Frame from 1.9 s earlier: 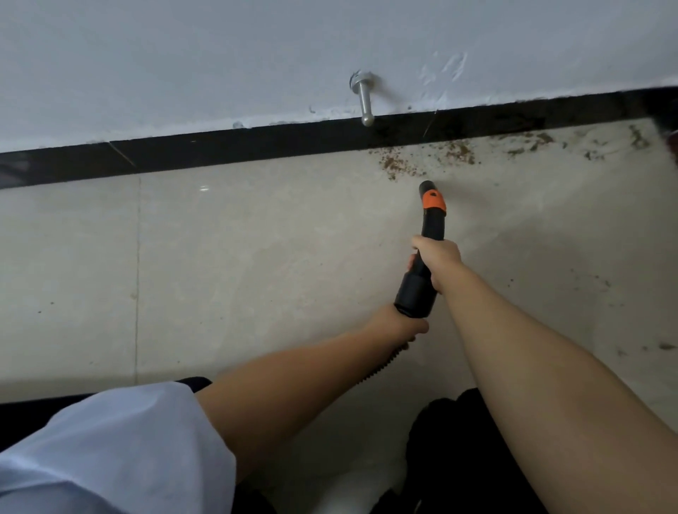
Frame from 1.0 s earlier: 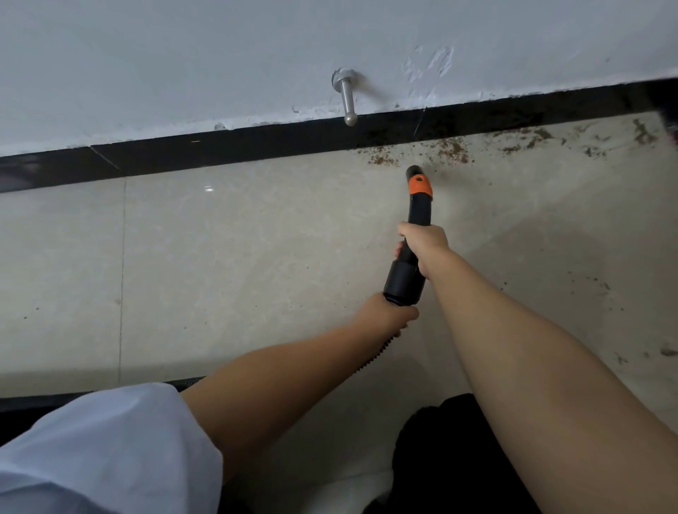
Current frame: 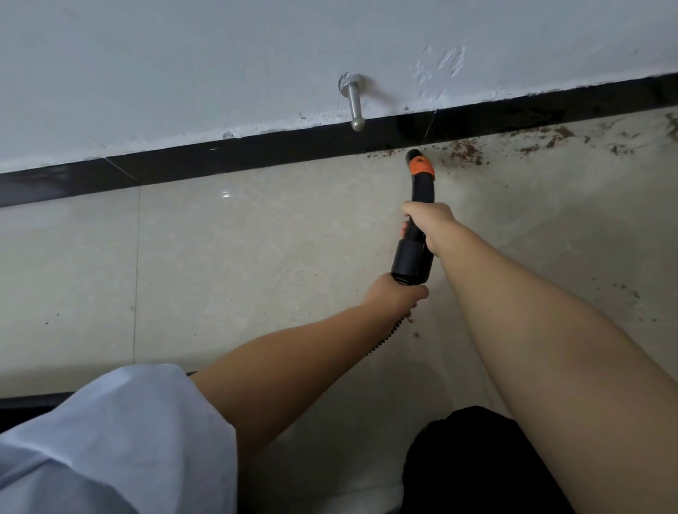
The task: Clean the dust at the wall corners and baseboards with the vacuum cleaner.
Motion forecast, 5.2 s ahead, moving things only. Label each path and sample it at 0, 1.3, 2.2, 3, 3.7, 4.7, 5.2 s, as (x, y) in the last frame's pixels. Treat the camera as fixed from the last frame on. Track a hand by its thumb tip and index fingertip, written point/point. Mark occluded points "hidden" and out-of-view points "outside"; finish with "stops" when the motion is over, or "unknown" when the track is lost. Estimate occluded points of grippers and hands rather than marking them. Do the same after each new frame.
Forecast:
black vacuum hose with orange-trimmed nozzle: (413, 258) (400, 256) (475, 298) (545, 287) (529, 261) (527, 243) (527, 240)
left hand: (424, 295)/(418, 287) (404, 293)/(398, 287) (488, 336)/(474, 327) (581, 321)/(555, 314) (563, 294)/(547, 288) (549, 278)/(544, 270) (548, 274)/(537, 265)
right hand: (403, 218)/(407, 216) (392, 215)/(396, 213) (464, 252)/(470, 253) (523, 241)/(525, 240) (500, 225)/(499, 221) (501, 207)/(509, 204) (505, 202)/(512, 200)

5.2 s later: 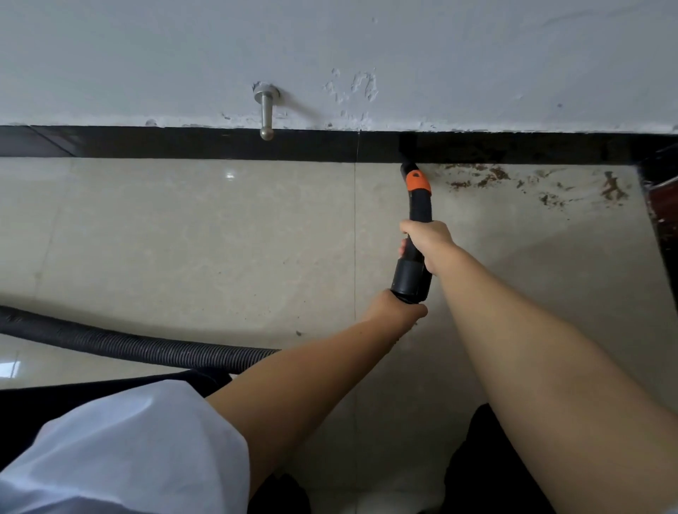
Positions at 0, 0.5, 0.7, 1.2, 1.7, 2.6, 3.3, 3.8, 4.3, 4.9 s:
black vacuum hose with orange-trimmed nozzle: (412, 276) (402, 273) (379, 275) (423, 290) (467, 304) (497, 320) (509, 295) (543, 286) (536, 266) (518, 270)
left hand: (421, 312)/(415, 302) (414, 310)/(408, 300) (395, 309)/(389, 301) (433, 327)/(423, 313) (476, 342)/(468, 328) (503, 362)/(491, 345) (524, 334)/(520, 325) (556, 325)/(551, 315) (549, 304)/(540, 295) (533, 307)/(527, 299)
right hand: (401, 234)/(406, 233) (388, 232)/(394, 230) (362, 233)/(367, 230) (414, 247)/(419, 245) (460, 258)/(466, 258) (496, 274)/(501, 276) (494, 251)/(499, 250) (520, 242)/(528, 244) (519, 225)/(521, 226) (499, 228)/(504, 228)

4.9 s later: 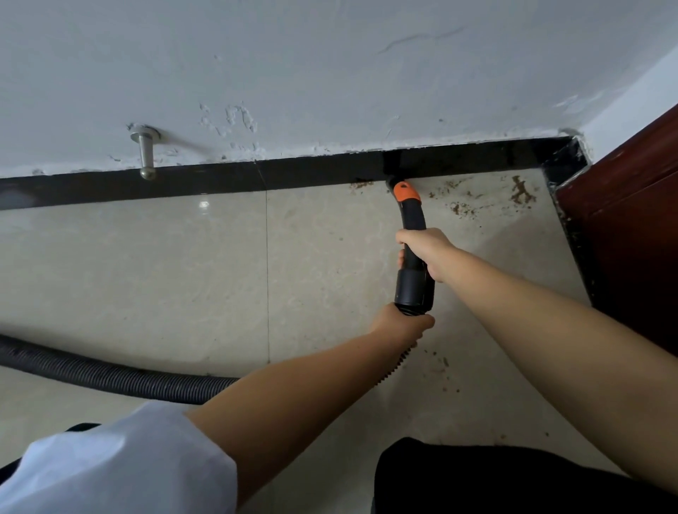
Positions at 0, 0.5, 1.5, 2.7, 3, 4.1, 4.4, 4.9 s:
black vacuum hose with orange-trimmed nozzle: (414, 286) (404, 287) (422, 305) (435, 306) (464, 298) (449, 296) (472, 318) (520, 330)
left hand: (431, 323)/(422, 316) (424, 323)/(413, 315) (442, 345)/(436, 338) (445, 342)/(439, 337) (469, 334)/(459, 325) (456, 334)/(441, 323) (473, 356)/(456, 342) (520, 367)/(505, 351)
right hand: (394, 245)/(401, 244) (384, 246)/(390, 244) (402, 262)/(406, 260) (426, 257)/(432, 258) (464, 251)/(468, 254) (448, 249)/(451, 250) (483, 272)/(484, 276) (527, 284)/(530, 288)

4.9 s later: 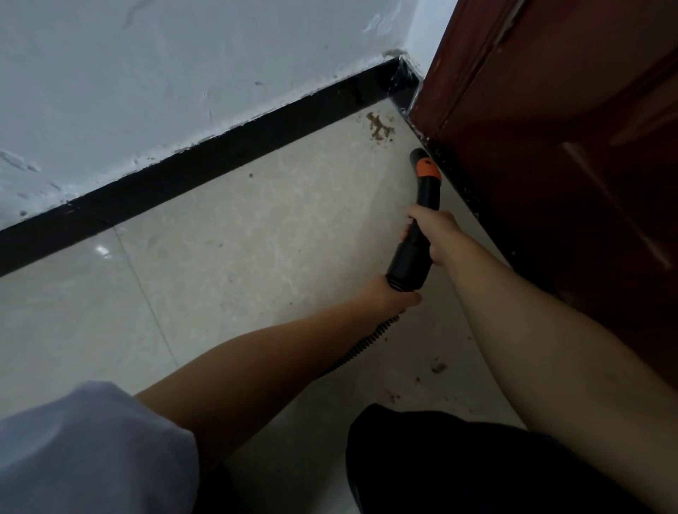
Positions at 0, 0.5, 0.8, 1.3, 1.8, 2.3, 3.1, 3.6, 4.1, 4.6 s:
black vacuum hose with orange-trimmed nozzle: (410, 264) (413, 230) (415, 208) (425, 237) (414, 226) (402, 205) (396, 187) (333, 255) (335, 266) (291, 294)
left hand: (418, 300)/(406, 289) (427, 264)/(416, 260) (429, 238)/(418, 236) (443, 269)/(432, 262) (432, 256)/(422, 250) (423, 235)/(416, 234) (409, 215)/(399, 216) (363, 279)/(355, 276) (364, 292)/(354, 289) (343, 342)/(332, 351)
right hand: (402, 219)/(407, 221) (398, 191)/(402, 190) (396, 170)/(401, 168) (402, 197)/(407, 194) (391, 186)/(395, 186) (376, 169)/(380, 170) (380, 150)/(386, 145) (297, 218)/(303, 215) (298, 232)/(303, 230) (238, 246)/(242, 238)

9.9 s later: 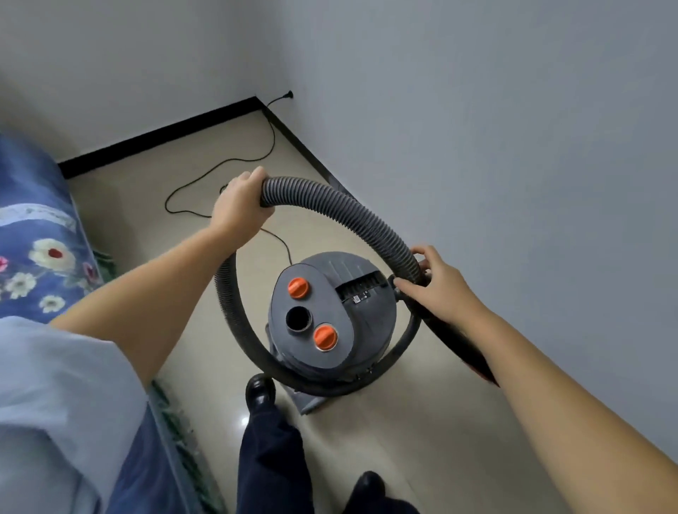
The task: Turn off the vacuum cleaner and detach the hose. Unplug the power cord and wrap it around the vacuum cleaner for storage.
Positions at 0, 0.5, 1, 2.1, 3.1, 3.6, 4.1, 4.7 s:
black vacuum hose with orange-trimmed nozzle: (392, 246) (385, 254) (398, 287) (388, 278) (255, 201) hidden hidden hidden
left hand: (269, 202)/(264, 190) (350, 212)/(359, 203) (377, 262)/(374, 254) (379, 264)/(381, 258) (149, 109)/(158, 114) (68, 5)/(83, 13) outside (243, 41)/(250, 45)
right hand: (393, 279)/(401, 255) (383, 267)/(393, 267) (401, 290)/(402, 297) (402, 283)/(404, 286) (206, 123)/(216, 126) (124, 27)/(136, 37) (185, 0)/(193, 12) (257, 60)/(257, 68)

